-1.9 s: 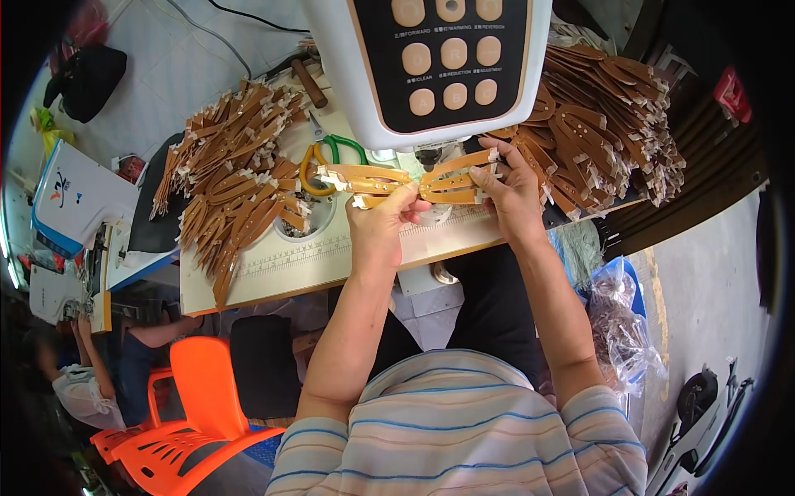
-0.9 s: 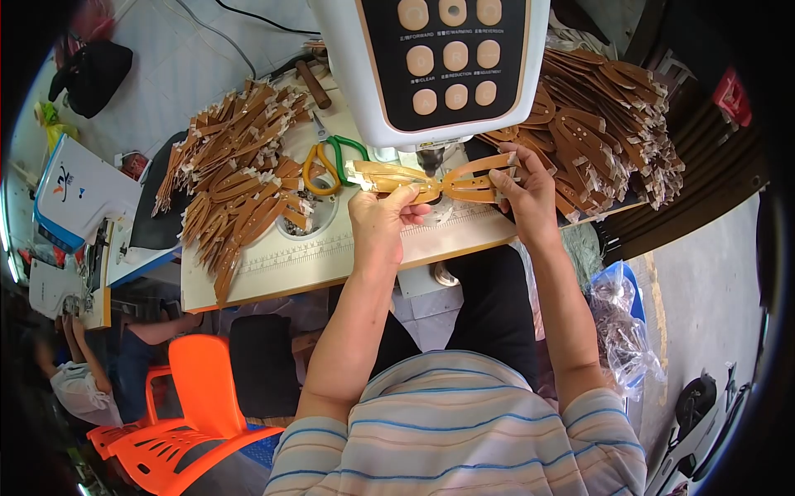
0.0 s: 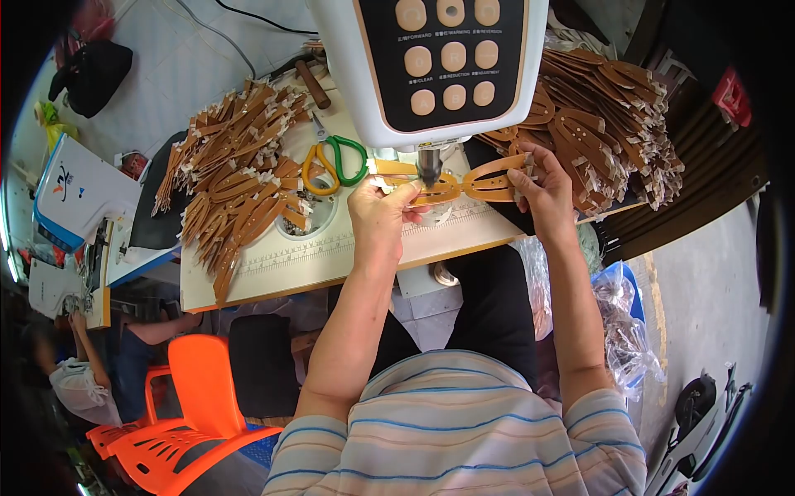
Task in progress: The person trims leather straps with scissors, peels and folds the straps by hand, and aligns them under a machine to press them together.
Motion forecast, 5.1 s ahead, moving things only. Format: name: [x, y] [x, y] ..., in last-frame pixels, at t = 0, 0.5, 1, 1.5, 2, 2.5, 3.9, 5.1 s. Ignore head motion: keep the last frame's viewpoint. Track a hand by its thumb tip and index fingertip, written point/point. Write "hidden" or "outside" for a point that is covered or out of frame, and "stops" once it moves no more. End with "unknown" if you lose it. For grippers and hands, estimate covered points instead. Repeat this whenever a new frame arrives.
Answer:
tan slotted leather strap: [461, 185] [470, 185] [468, 187] [570, 163] [550, 158] [518, 162] [521, 155] [521, 155]
tan slotted leather strap: hidden hidden hidden hidden hidden [237, 248] [377, 280] [388, 184]
left hand: [417, 182]/[409, 176] [417, 183]/[415, 174] [414, 188]/[414, 180] [381, 210]/[372, 194] [247, 241]/[231, 220] [246, 246]/[237, 230] [391, 265]/[381, 238] [420, 184]/[410, 173]
right hand: [512, 170]/[518, 147] [521, 167]/[527, 146] [525, 179]/[533, 159] [618, 173]/[627, 162] [569, 173]/[574, 162] [554, 222]/[546, 214] [432, 251]/[427, 268] [441, 173]/[437, 170]

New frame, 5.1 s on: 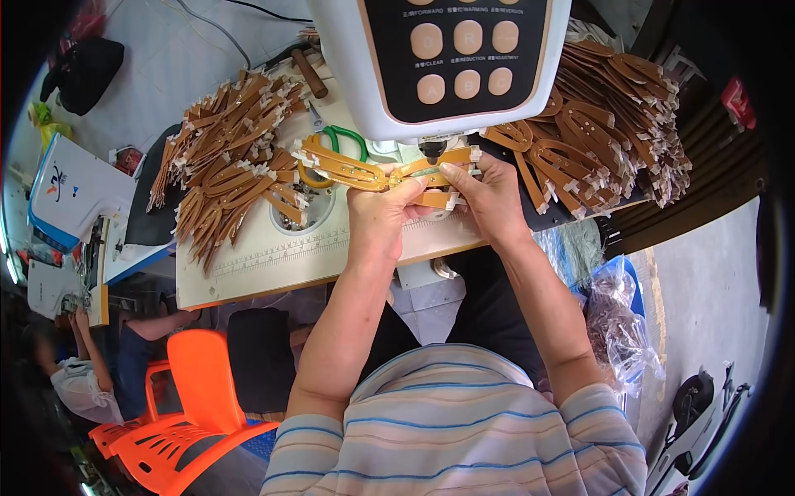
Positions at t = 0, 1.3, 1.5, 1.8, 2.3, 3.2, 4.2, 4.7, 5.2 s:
tan slotted leather strap: [389, 177] [395, 179] [395, 177] [400, 179] [418, 176] [418, 177] [443, 176] [465, 178] [466, 178]
right hand: [444, 165]/[440, 163] [453, 166]/[450, 162] [452, 167]/[449, 163] [457, 166]/[455, 165] [474, 164]/[474, 167] [477, 164]/[479, 171] [496, 163]/[498, 170] [521, 160]/[520, 165] [517, 163]/[518, 169]

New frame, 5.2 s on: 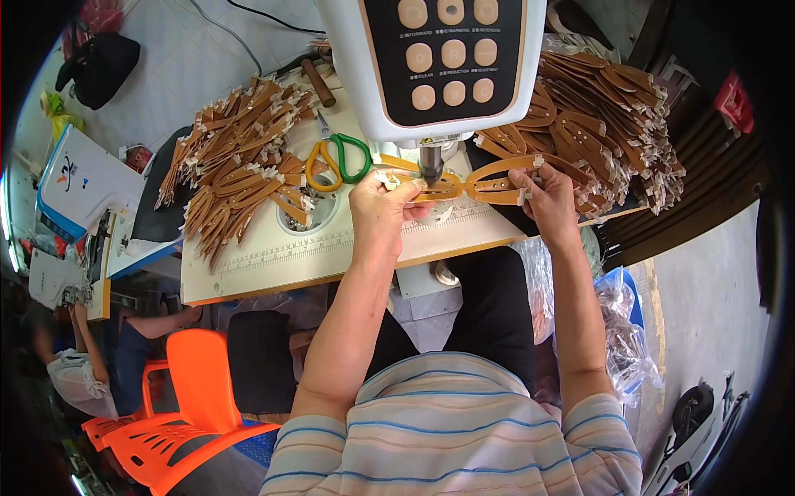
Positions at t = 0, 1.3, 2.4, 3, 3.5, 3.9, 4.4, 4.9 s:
tan slotted leather strap: [463, 185] [504, 229] [557, 153] [519, 159] stops
tan slotted leather strap: hidden hidden hidden [254, 251] [252, 251] [231, 190] [352, 241] [388, 191]
bunch of tan leather straps: [238, 197] [238, 197] [246, 199] [249, 225] [252, 218] stops
left hand: [416, 181]/[412, 176] [436, 223]/[430, 202] [232, 209]/[225, 184] [268, 267]/[262, 230] [257, 264]/[249, 246] [266, 270]/[253, 254] [369, 243]/[362, 215] [400, 188]/[393, 178]
right hand: [512, 170]/[512, 176] [565, 217]/[562, 215] [589, 186]/[607, 160] [389, 278]/[381, 261] [307, 249]/[308, 233] [291, 189]/[294, 190] [424, 239]/[423, 236] [445, 178]/[445, 183]

